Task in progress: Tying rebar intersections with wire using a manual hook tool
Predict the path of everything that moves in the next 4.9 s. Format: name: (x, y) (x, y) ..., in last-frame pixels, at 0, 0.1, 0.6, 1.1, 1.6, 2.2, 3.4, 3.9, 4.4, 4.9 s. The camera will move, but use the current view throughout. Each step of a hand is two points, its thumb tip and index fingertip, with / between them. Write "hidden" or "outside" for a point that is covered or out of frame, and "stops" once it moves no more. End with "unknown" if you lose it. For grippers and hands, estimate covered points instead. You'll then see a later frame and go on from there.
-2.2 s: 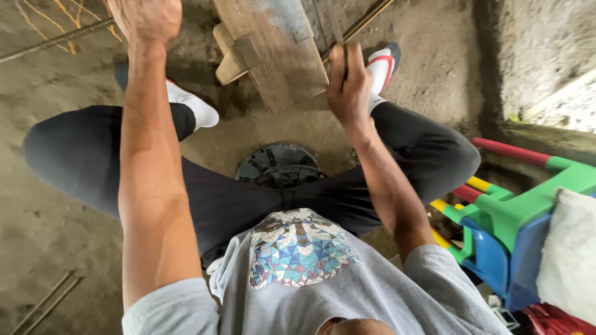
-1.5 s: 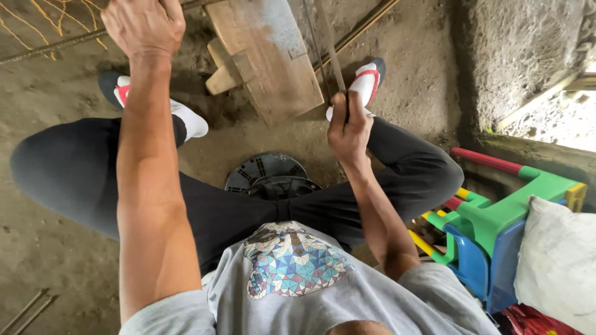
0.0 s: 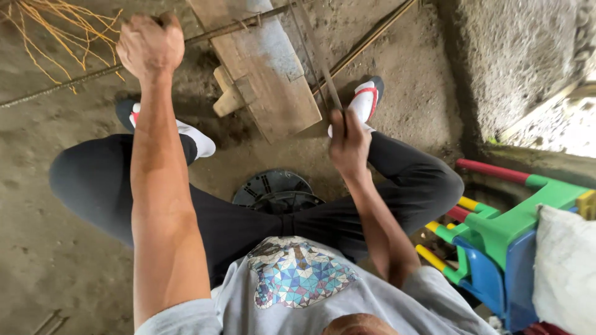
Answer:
metal hacksaw: (319, 63) (318, 64) (314, 63) (312, 59) (311, 43) (307, 51) (314, 47) (313, 50) (313, 60) (314, 56)
left hand: (165, 16)/(153, 29) (166, 18)/(153, 31) (163, 14)/(166, 38) (164, 17)/(161, 36) (168, 18)/(151, 26) (171, 24)/(153, 28) unknown
right hand: (336, 115)/(337, 130) (337, 118)/(336, 129) (335, 127)/(331, 133) (334, 119)/(333, 127) (327, 94)/(321, 98) (319, 88)/(314, 94) (324, 81)/(321, 91) (328, 100)/(328, 112) (332, 115)/(331, 125) (331, 112)/(331, 121)

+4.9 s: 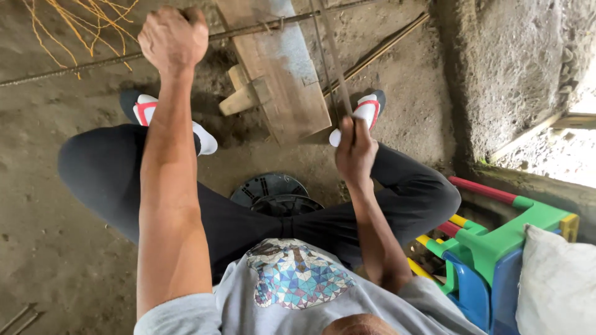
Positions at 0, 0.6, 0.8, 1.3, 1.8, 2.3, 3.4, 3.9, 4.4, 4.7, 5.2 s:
metal hacksaw: (333, 63) (335, 62) (329, 23) (333, 46) (333, 63) (334, 59) (335, 38) (331, 22) (335, 40) (334, 41) (331, 20)
right hand: (345, 119)/(343, 127) (349, 120)/(347, 130) (339, 70)/(332, 72) (343, 99)/(342, 110) (348, 123)/(345, 130) (346, 118)/(343, 126) (342, 75)/(337, 80) (335, 50)/(331, 54) (344, 83)/(340, 90) (345, 91)/(342, 98) (339, 54)/(334, 55)

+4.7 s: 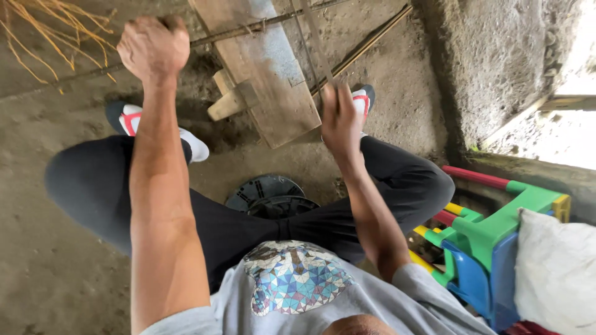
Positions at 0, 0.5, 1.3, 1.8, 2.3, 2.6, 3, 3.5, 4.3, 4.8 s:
metal hacksaw: (313, 41) (309, 19) (319, 59) (319, 45) (323, 23) (324, 54) (320, 44) (311, 26) (318, 59) (319, 59)
right hand: (328, 90)/(326, 97) (320, 53)/(315, 54) (336, 117)/(333, 121) (333, 95)/(336, 108) (325, 64)/(323, 66) (337, 108)/(335, 114) (336, 99)/(334, 95) (324, 71)/(325, 75) (333, 108)/(331, 117) (333, 110)/(335, 124)

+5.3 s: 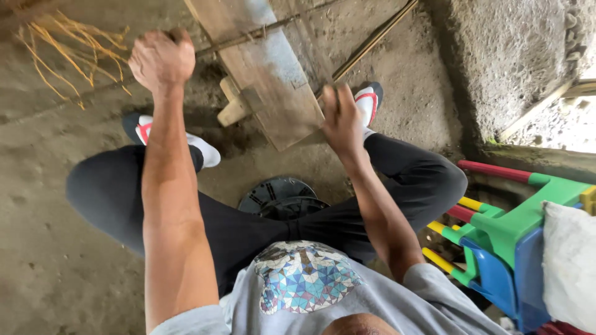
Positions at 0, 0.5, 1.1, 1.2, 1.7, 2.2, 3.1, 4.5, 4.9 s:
metal hacksaw: (315, 47) (309, 24) (309, 23) (315, 47) (307, 23) (307, 23) (315, 51) (319, 61) (317, 50)
right hand: (328, 93)/(329, 100) (321, 62)/(317, 65) (323, 61)/(317, 66) (331, 96)/(327, 103) (318, 56)/(314, 59) (317, 54)/(315, 52) (333, 101)/(331, 110) (337, 106)/(333, 111) (335, 96)/(329, 100)

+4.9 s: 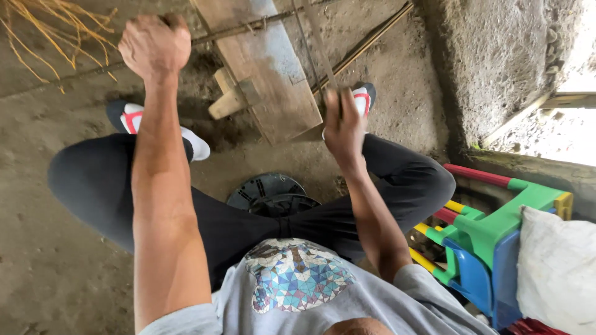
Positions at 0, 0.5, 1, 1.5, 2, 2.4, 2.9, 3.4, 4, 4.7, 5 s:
metal hacksaw: (316, 47) (310, 20) (309, 16) (315, 36) (323, 63) (315, 37) (315, 14) (318, 21) (316, 22) (309, 7) (320, 60)
right hand: (332, 94)/(325, 98) (320, 56)/(314, 56) (318, 46)/(313, 46) (325, 76)/(320, 79) (337, 113)/(334, 120) (328, 76)/(324, 79) (319, 40)/(316, 44) (325, 54)/(323, 49) (326, 63)/(326, 67) (320, 39)/(314, 40) (337, 114)/(335, 119)

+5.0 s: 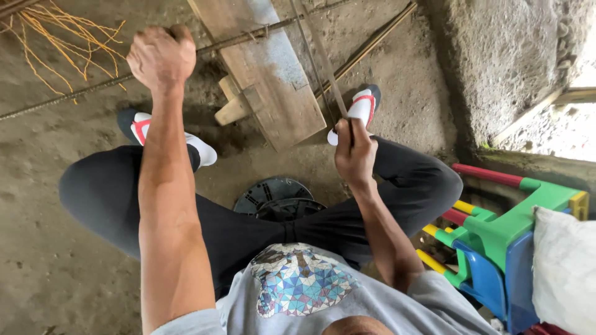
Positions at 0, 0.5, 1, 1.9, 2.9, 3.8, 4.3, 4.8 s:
metal hacksaw: (322, 67) (320, 48) (315, 16) (324, 54) (315, 41) (316, 41) (325, 64) (324, 64)
right hand: (340, 121)/(338, 126) (336, 99)/(334, 106) (327, 58)/(324, 60) (342, 105)/(343, 117) (331, 82)/(329, 87) (331, 81)/(327, 84) (340, 114)/(338, 121) (341, 115)/(339, 122)

